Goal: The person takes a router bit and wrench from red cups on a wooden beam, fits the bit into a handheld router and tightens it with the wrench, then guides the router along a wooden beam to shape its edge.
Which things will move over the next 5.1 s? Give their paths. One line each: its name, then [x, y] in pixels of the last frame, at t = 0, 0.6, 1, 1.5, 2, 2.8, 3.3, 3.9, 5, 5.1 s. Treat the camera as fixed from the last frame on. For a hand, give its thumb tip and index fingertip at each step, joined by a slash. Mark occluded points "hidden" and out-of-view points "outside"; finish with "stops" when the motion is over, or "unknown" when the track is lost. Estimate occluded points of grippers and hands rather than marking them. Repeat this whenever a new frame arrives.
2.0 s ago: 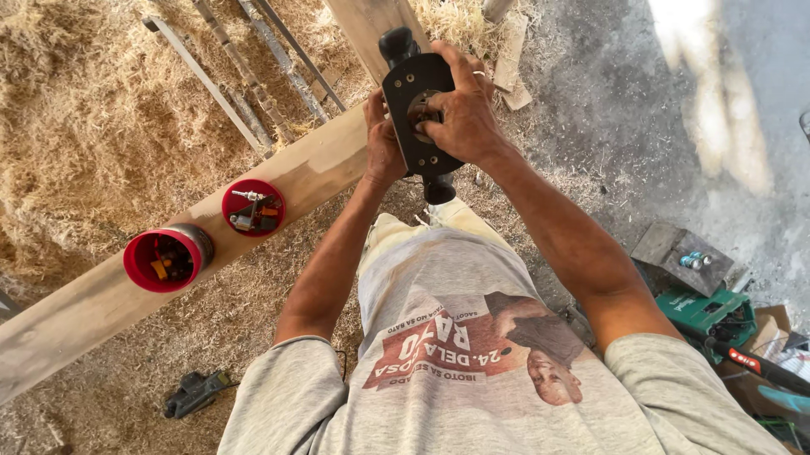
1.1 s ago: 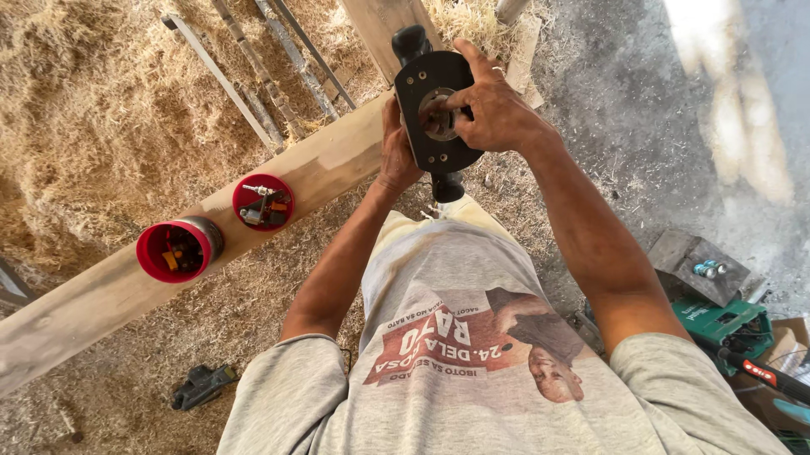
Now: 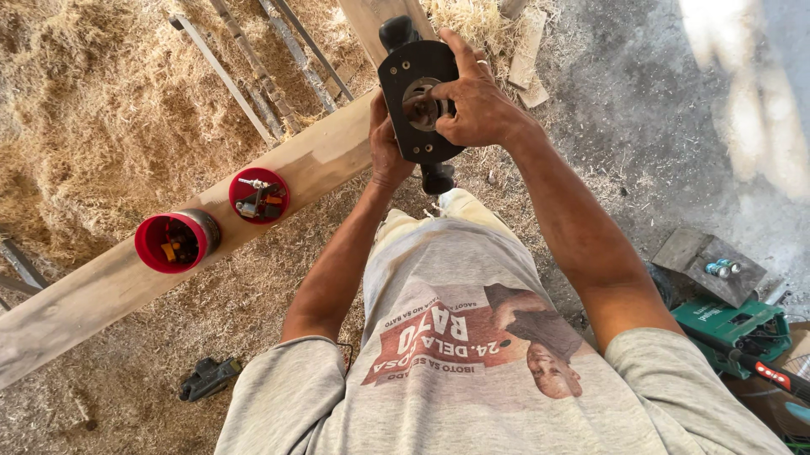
handheld router with black base: [421, 104] [430, 102] [434, 99] stops
left hand: [427, 122]/[419, 96] [429, 115]/[418, 87] [435, 112]/[431, 89] [437, 114]/[417, 82] [442, 114]/[430, 89] [436, 114]/[430, 86] [436, 110]/[420, 83] [435, 114]/[408, 81] [428, 121]/[411, 102] [428, 123]/[412, 103]
right hand: [450, 122]/[430, 102] [460, 123]/[438, 97] [463, 119]/[440, 95] [469, 122]/[447, 97] [470, 124]/[446, 97] [468, 124]/[444, 95] [465, 123]/[442, 91] [466, 124]/[441, 95] [477, 100]/[449, 76] [495, 88]/[476, 64]

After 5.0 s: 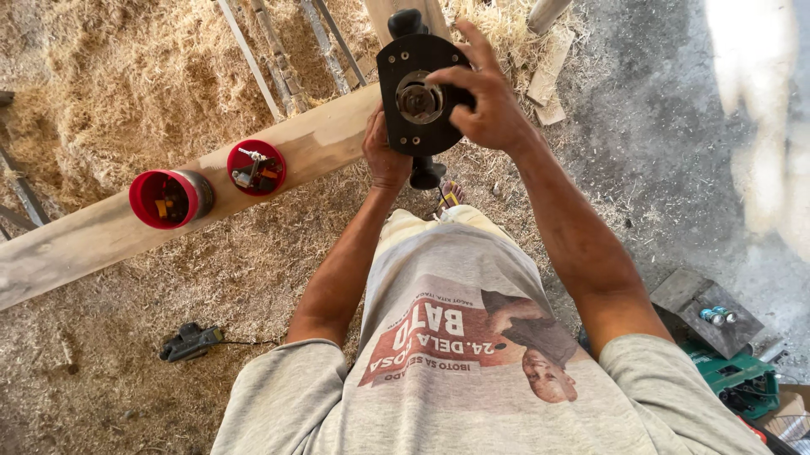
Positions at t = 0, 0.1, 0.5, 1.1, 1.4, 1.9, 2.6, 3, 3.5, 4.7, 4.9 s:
silver open-end wrench: hidden hidden hidden hidden hidden hidden hidden [507, 104] [483, 62] hidden hidden
left hand: [414, 121]/[400, 100] [414, 122]/[400, 101] [416, 120]/[401, 101] [443, 142]/[394, 100] [426, 128]/[394, 96] [425, 130]/[396, 97] [424, 126]/[401, 91] [423, 127]/[402, 93] [422, 126]/[399, 91] [426, 130]/[402, 96] [429, 130]/[403, 94]
right hand: [461, 106]/[435, 79] [480, 97]/[462, 71] [448, 124]/[449, 109] [451, 103]/[456, 94] [438, 102]/[448, 88] [439, 100]/[440, 83] [448, 115]/[437, 107] [512, 103]/[503, 110] [471, 78]/[462, 76] [483, 71]/[463, 76] [480, 104]/[474, 114]

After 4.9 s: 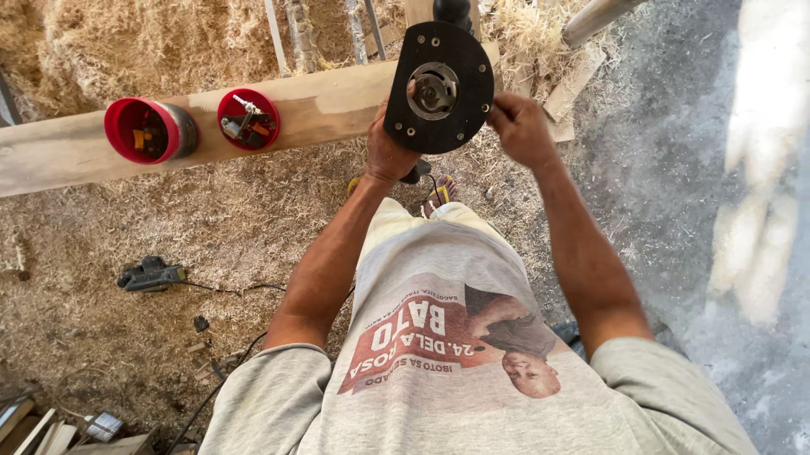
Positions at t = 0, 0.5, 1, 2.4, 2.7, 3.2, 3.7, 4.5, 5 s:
handheld router with black base: [437, 90] [441, 90] [445, 92] [433, 92] [440, 94] [450, 95] [463, 93] [495, 75] [490, 82]
left hand: [432, 124]/[413, 81] [436, 126]/[419, 83] [439, 127]/[420, 82] [430, 128]/[410, 85] [435, 130]/[417, 82] [442, 132]/[423, 85] [454, 131]/[435, 81] [484, 113]/[463, 59] [478, 121]/[459, 68]
right hand: [488, 109]/[480, 117] [478, 126]/[475, 123] [525, 77]/[518, 75] [487, 92]/[481, 99] [475, 135]/[485, 95] [465, 120]/[489, 104] [477, 122]/[515, 95] [496, 102]/[525, 99] [535, 100]/[536, 117]

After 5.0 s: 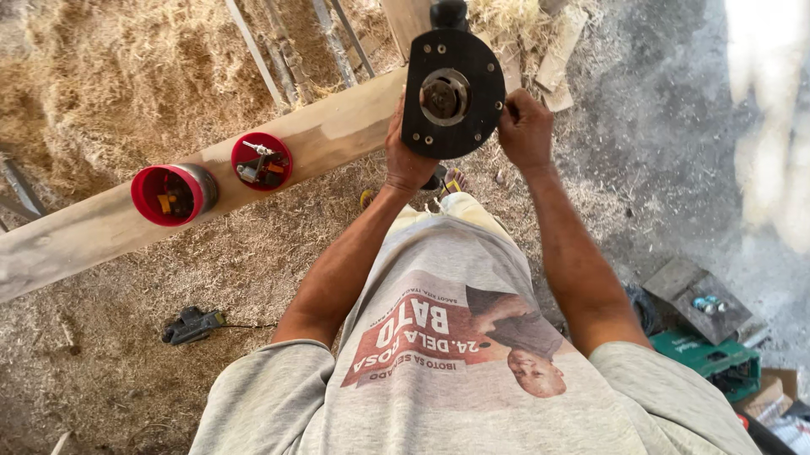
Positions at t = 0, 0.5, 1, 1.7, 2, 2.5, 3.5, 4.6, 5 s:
handheld router with black base: [449, 95] [416, 122] [379, 121] [375, 125] [383, 124] [398, 123] [425, 128] [441, 136] [452, 136]
left hand: [447, 131]/[419, 89] [420, 152]/[393, 116] [387, 152]/[358, 115] [384, 157]/[355, 119] [391, 156]/[364, 119] [402, 156]/[374, 117] [424, 160]/[399, 119] [434, 162]/[412, 124] [445, 163]/[422, 124]
right hand: [496, 99]/[501, 113] [452, 94]/[453, 100] [414, 87]/[424, 91] [431, 113]/[424, 100] [427, 158]/[423, 97] [409, 144]/[426, 105] [427, 145]/[445, 115] [442, 141]/[464, 129] [456, 142]/[476, 128]

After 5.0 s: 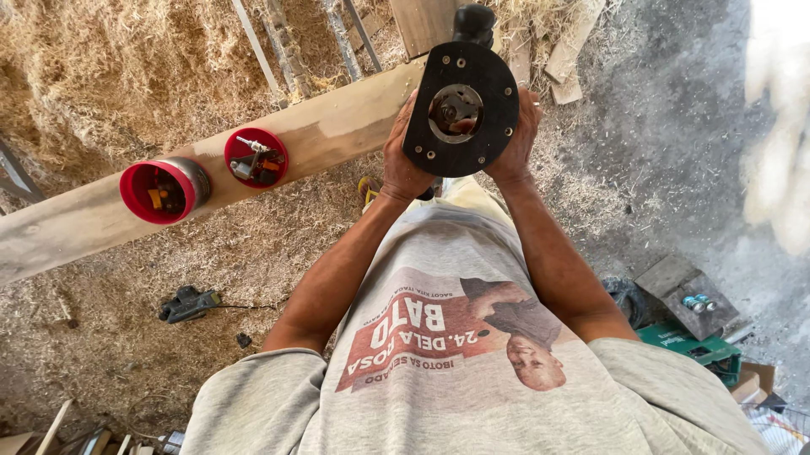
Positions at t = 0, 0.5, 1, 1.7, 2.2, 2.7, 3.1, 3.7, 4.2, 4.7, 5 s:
handheld router with black base: [459, 111] [461, 96] [451, 58] [464, 73] stops
red plastic lid: [256, 158] [256, 158] [256, 158] [256, 158] [256, 158] [264, 146] [266, 153] [173, 185] [169, 163] [165, 160] [198, 149]
silver open-end wrench: hidden [523, 60] [367, 118] [192, 184] [190, 186] [187, 189] [187, 189] [188, 189] [190, 189] [185, 197] [168, 200]
bunch of router bits and metal parts: [256, 161] [256, 161] [256, 161] [256, 161] [256, 161] [256, 161] [256, 161] [183, 185] hidden hidden hidden
small dark wrench: hidden hidden hidden hidden hidden hidden hidden [212, 167] [215, 158] [218, 149] [220, 144]
left hand: [449, 140]/[427, 96] [451, 128]/[423, 84] [455, 108]/[407, 63] [216, 182]/[213, 183] [213, 168]/[185, 160] [326, 160]/[267, 111] [316, 166]/[263, 121] [179, 174]/[185, 165] [182, 184]/[184, 187] [181, 190]/[183, 200] [162, 201]/[165, 206]
right hand: [463, 118]/[485, 103] [498, 88]/[521, 64] [481, 56]/[476, 43] [256, 206]/[242, 191] [295, 175]/[297, 150] [324, 176]/[332, 152] [320, 142]/[326, 147] [196, 121]/[158, 170] [166, 164]/[170, 118] [151, 152]/[165, 126] [190, 117]/[200, 127]

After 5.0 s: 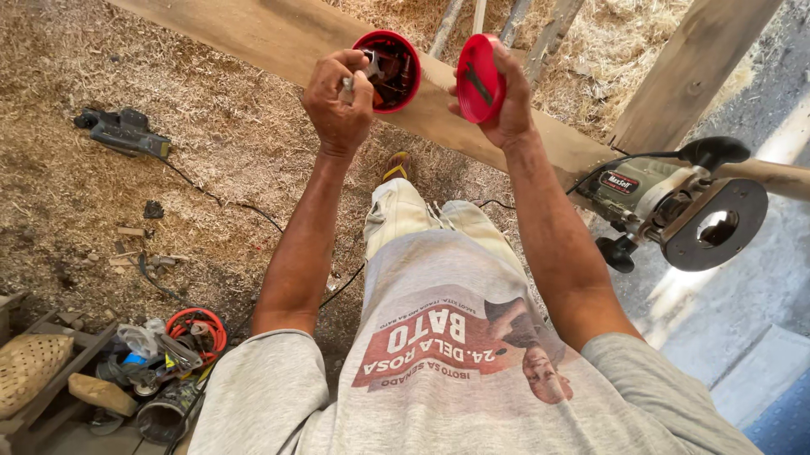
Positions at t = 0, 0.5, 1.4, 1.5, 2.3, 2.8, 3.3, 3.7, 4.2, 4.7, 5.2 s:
handheld router with black base: [677, 209] [677, 209] [677, 209] [677, 209] [677, 209] [677, 209] [677, 209] [677, 209] [677, 209] [622, 183] [647, 186]
red plastic lid: [480, 78] [412, 59] [448, 34] [449, 42] [410, 18] [364, 69] [362, 66] [382, 69] stops
silver open-end wrench: [361, 73] [356, 73] [346, 73] [346, 68] [373, 84] [326, 133] [319, 100] [374, 60] [396, 69] stops
left hand: [354, 69]/[355, 77] [361, 77]/[365, 74] [331, 65]/[334, 64] [335, 62]/[338, 60] [347, 89]/[355, 108] [307, 113]/[313, 116] [282, 81]/[301, 84] [347, 52]/[342, 80] [536, 169]/[511, 173] [600, 274]/[604, 215] [691, 269]/[705, 201]
right hand: [503, 46]/[465, 48] [396, 89]/[421, 11] [461, 12]/outside [458, 22]/outside [377, 26]/outside [378, 116]/[338, 39] [374, 122]/[337, 32] [423, 133]/[458, 44] [648, 162]/[692, 156] [674, 219]/[672, 219] [691, 177]/[678, 172]

